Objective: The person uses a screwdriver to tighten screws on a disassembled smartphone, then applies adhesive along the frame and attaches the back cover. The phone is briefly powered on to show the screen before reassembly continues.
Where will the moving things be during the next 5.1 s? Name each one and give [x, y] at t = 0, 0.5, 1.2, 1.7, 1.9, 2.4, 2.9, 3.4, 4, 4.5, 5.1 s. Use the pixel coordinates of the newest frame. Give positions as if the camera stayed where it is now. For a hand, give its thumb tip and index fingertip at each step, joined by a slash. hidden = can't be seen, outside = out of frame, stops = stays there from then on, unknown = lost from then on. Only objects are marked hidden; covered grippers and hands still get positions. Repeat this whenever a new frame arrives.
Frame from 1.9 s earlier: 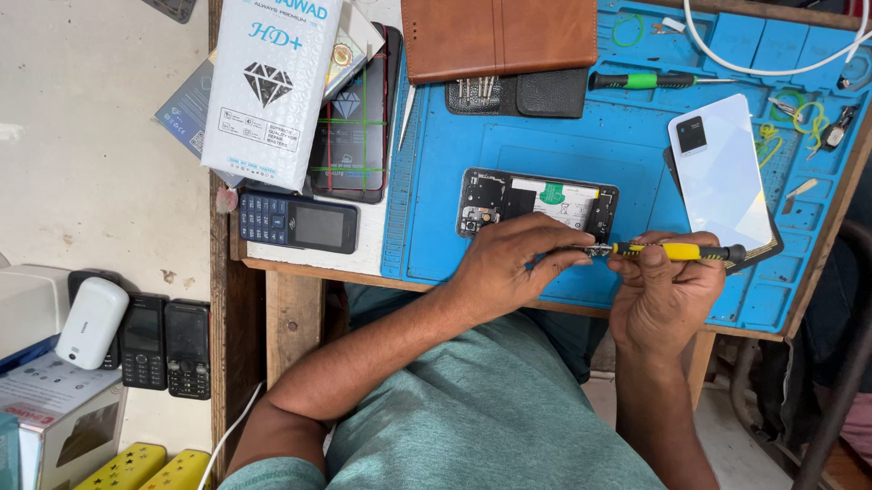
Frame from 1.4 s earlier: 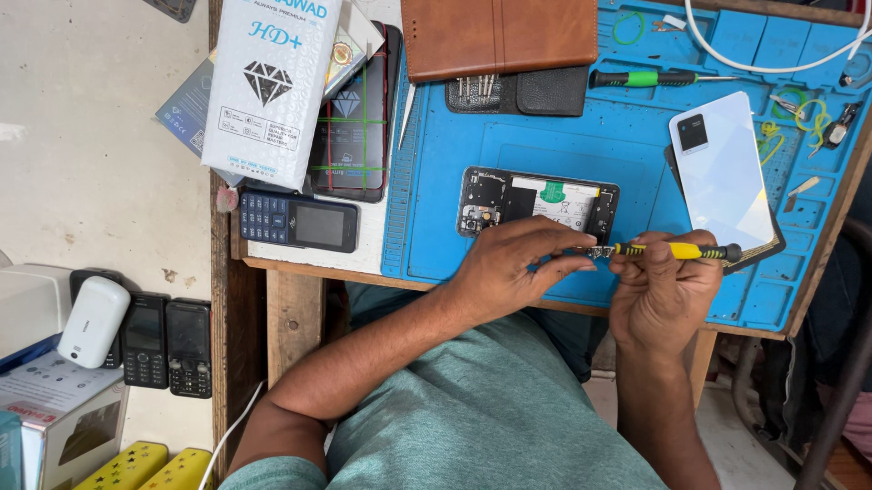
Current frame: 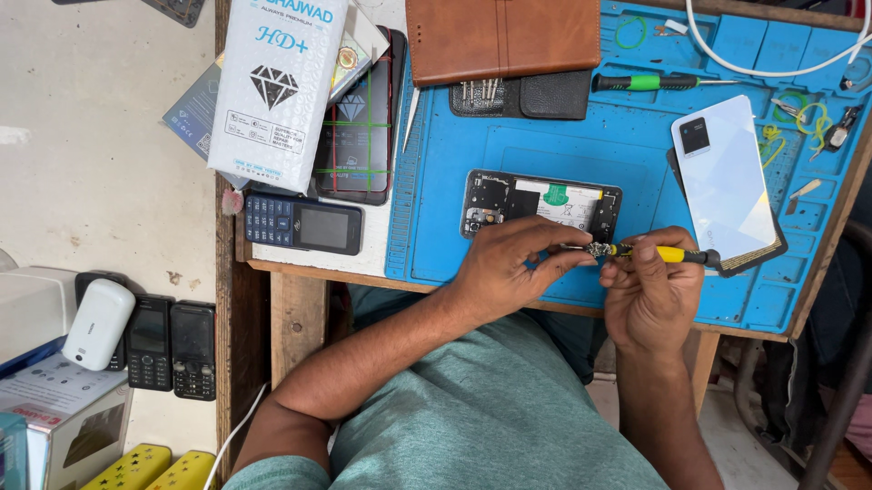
yellow and black screwdriver: [659, 253] [659, 255] [657, 252] [662, 259] [662, 260] [663, 271] [661, 270] [659, 273] [654, 276] [652, 278] [647, 282]
right hand: [650, 245]/[644, 248] [660, 244]/[645, 253] [660, 244]/[640, 250] [656, 250]/[642, 251] [657, 253]/[645, 252] [643, 268]/[647, 258] [640, 268]/[648, 256] [632, 270]/[647, 257] [623, 270]/[642, 259] [620, 274]/[640, 263] [611, 275]/[627, 275]

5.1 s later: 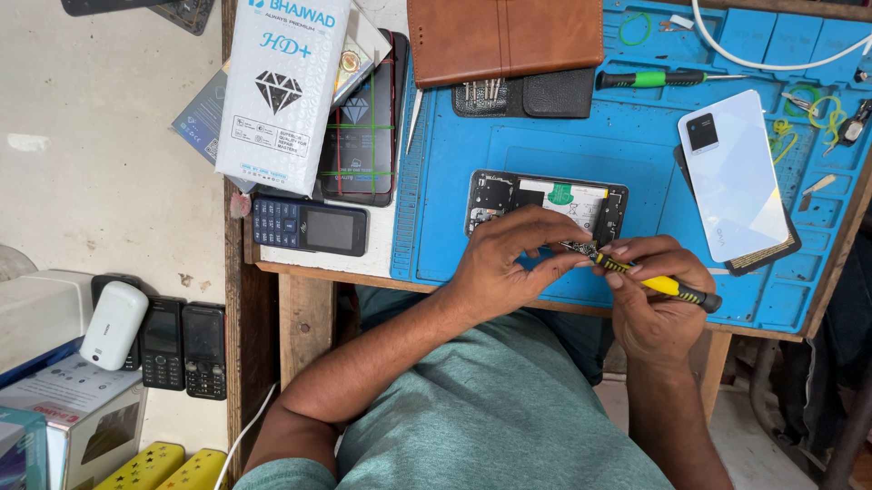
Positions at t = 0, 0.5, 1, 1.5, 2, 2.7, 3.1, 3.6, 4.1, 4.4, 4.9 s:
left hand: [579, 264]/[584, 234] [577, 263]/[582, 241] [578, 260]/[580, 244] [582, 266]/[587, 241] [584, 268]/[589, 247] [584, 272]/[586, 250] [582, 270]/[580, 249] [582, 269]/[581, 239] [584, 269]/[584, 245] [583, 272]/[587, 244] [583, 270]/[584, 255]
right hand: [615, 274]/[631, 273] [615, 277]/[632, 274] [621, 270]/[638, 261] [622, 271]/[640, 265] [632, 271]/[642, 261] [635, 267]/[644, 259] [633, 271]/[645, 264] [621, 269]/[639, 268] stops

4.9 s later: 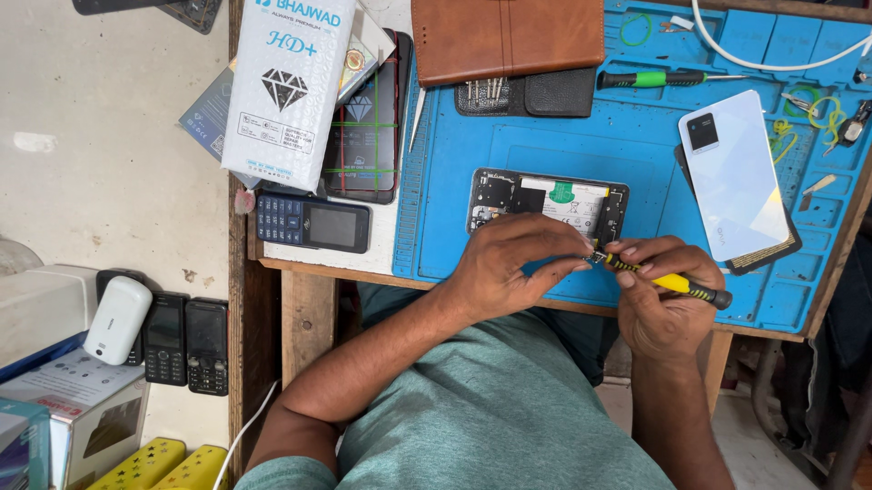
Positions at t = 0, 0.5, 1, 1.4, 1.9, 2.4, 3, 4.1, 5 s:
yellow and black screwdriver: [661, 279] [661, 320] [672, 304] [668, 273] [664, 244] [658, 235] [658, 244] [665, 266] [705, 279]
left hand: [584, 269]/[586, 253] [588, 305]/[586, 292] [597, 300]/[596, 280] [591, 278]/[591, 251] [589, 259]/[591, 232] [592, 255]/[591, 233] [589, 249]/[582, 224] [583, 254]/[578, 246] [576, 244]/[566, 225]
right hand: [623, 274]/[646, 272] [622, 310]/[643, 310] [641, 298]/[664, 291] [639, 272]/[661, 261] [648, 248]/[659, 240] [646, 237]/[657, 223] [647, 240]/[655, 231] [640, 258]/[661, 255] [670, 263]/[774, 273]

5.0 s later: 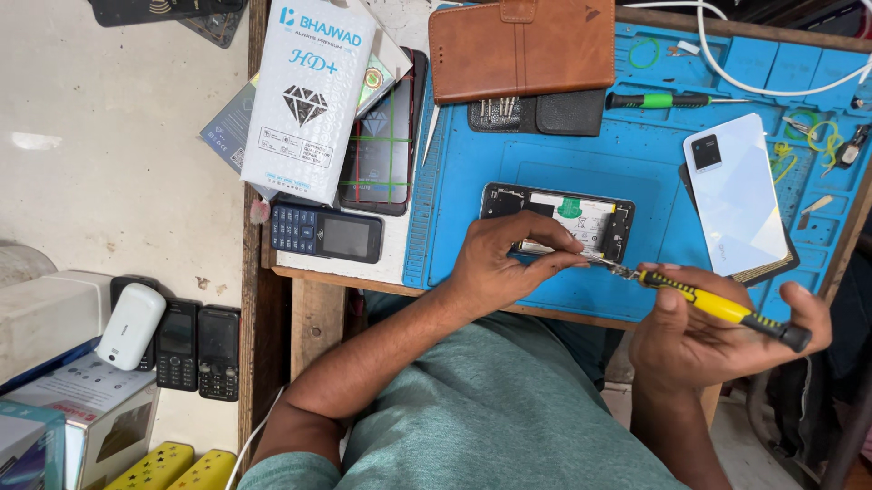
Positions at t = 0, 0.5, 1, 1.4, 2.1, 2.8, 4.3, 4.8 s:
yellow and black screwdriver: [702, 298] [686, 293] [716, 286] [678, 285] [657, 274] [671, 253] [660, 265] [661, 260]
left hand: [577, 262]/[568, 243] [576, 263]/[567, 243] [565, 284]/[591, 200] [570, 263]/[589, 185] [574, 264]/[592, 185] [510, 245]/[532, 180] [519, 248]/[532, 166] [518, 246]/[531, 176]
right hand: [668, 282]/[768, 294] [651, 279]/[744, 286] [683, 274]/[811, 313] [648, 278]/[739, 306] [622, 277]/[703, 298] [645, 254]/[742, 255] [641, 271]/[717, 265] [646, 267]/[716, 262]

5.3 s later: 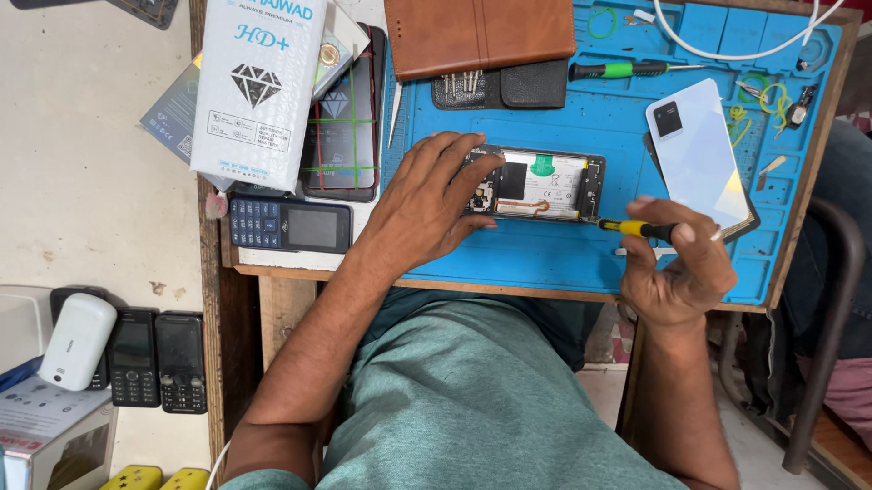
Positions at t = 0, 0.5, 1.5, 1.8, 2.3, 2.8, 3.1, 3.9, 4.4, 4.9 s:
yellow and black screwdriver: [632, 227] [632, 223] [741, 201] [668, 163] [647, 148] stops
smartphone with its back cover removed: [529, 184] [529, 184] [529, 184] [529, 184] [529, 184] [529, 184] [529, 184] [509, 187] [538, 189] [533, 194]
left hand: [493, 229]/[497, 157] [494, 230]/[496, 160] [505, 229]/[495, 154] [503, 233]/[487, 151] [497, 229]/[486, 154] [494, 228]/[498, 155] [477, 233]/[468, 138] [465, 227]/[462, 145] [484, 238]/[479, 155] [549, 241]/[485, 91]
right hand: [616, 234]/[683, 222] [618, 230]/[692, 216] [721, 183]/[786, 149] [642, 169]/[669, 118] [620, 169]/[630, 151] [598, 238]/[575, 222] [580, 234]/[601, 191] [500, 241]/[511, 163] [538, 228]/[565, 174] [566, 236]/[529, 189]

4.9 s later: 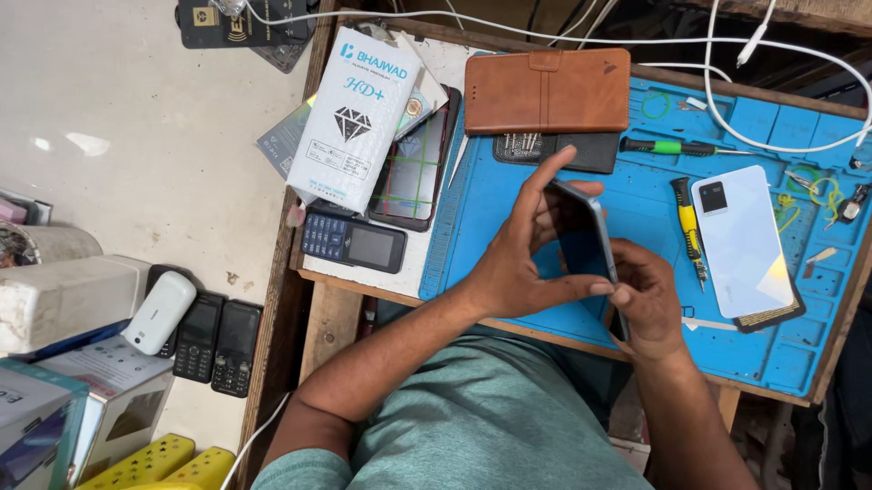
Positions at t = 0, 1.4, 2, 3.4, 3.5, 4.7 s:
smartphone with its back cover removed: [589, 252] [656, 248] [666, 258] [638, 274] [636, 273] [617, 261]
left hand: [601, 293]/[560, 161] [582, 240]/[583, 170] [583, 242]/[584, 185] [590, 228]/[593, 185] [588, 226]/[593, 185] [572, 215]/[578, 178]
right hand: [615, 292]/[583, 247] [722, 264]/[617, 236] [733, 271]/[621, 248] [680, 271]/[611, 252] [679, 270]/[608, 250] [688, 269]/[590, 247]

